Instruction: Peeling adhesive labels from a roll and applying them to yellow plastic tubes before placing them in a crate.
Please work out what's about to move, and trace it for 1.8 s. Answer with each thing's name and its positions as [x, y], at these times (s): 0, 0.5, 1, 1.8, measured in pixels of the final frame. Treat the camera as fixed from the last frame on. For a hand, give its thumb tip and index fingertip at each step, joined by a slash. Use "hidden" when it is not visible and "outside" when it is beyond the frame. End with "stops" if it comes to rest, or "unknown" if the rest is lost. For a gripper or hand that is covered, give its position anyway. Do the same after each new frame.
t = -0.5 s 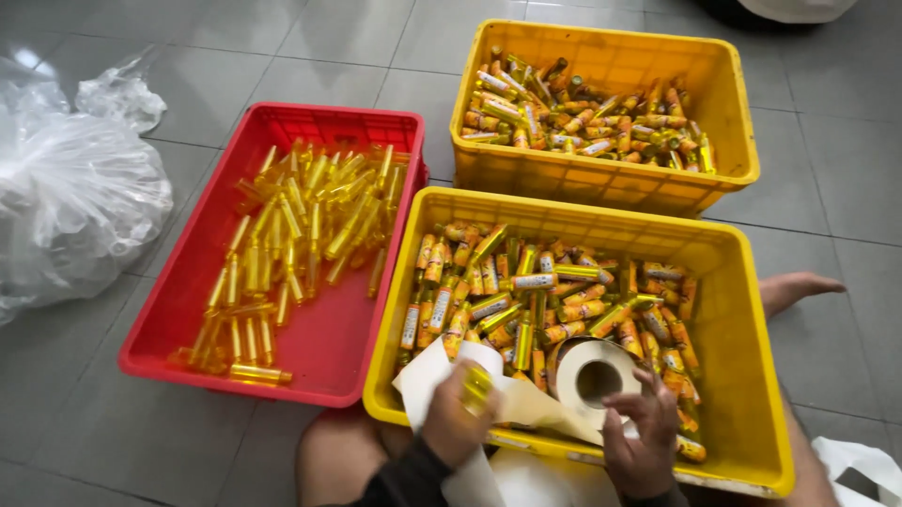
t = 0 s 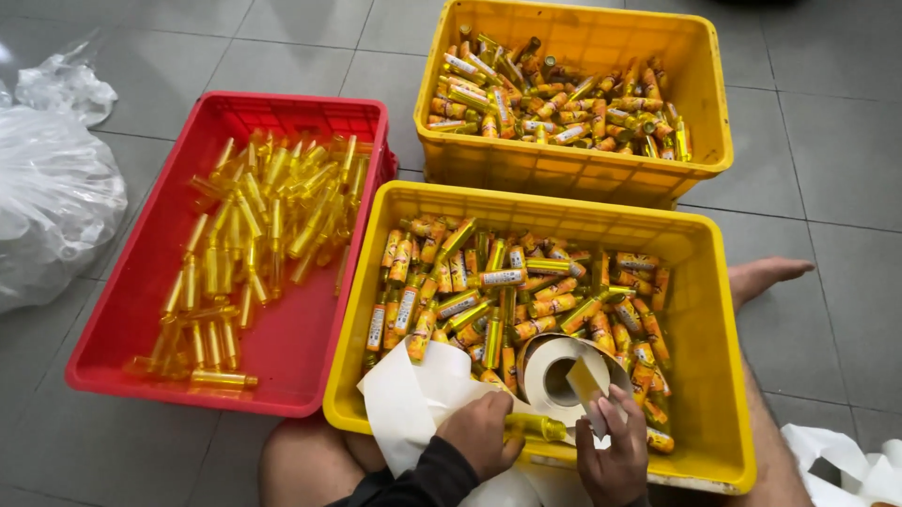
yellow plastic tube: [530, 425] [531, 415] [534, 419] [570, 506]
adhesive label: [586, 389] [556, 405] [560, 398] [550, 389]
left hand: [515, 431]/[506, 411] [516, 424]/[506, 405] [523, 419]/[506, 407] [551, 502]/[540, 484]
right hand: [579, 423]/[599, 399] [569, 423]/[572, 411] [565, 417]/[569, 404] [548, 411]/[557, 398]

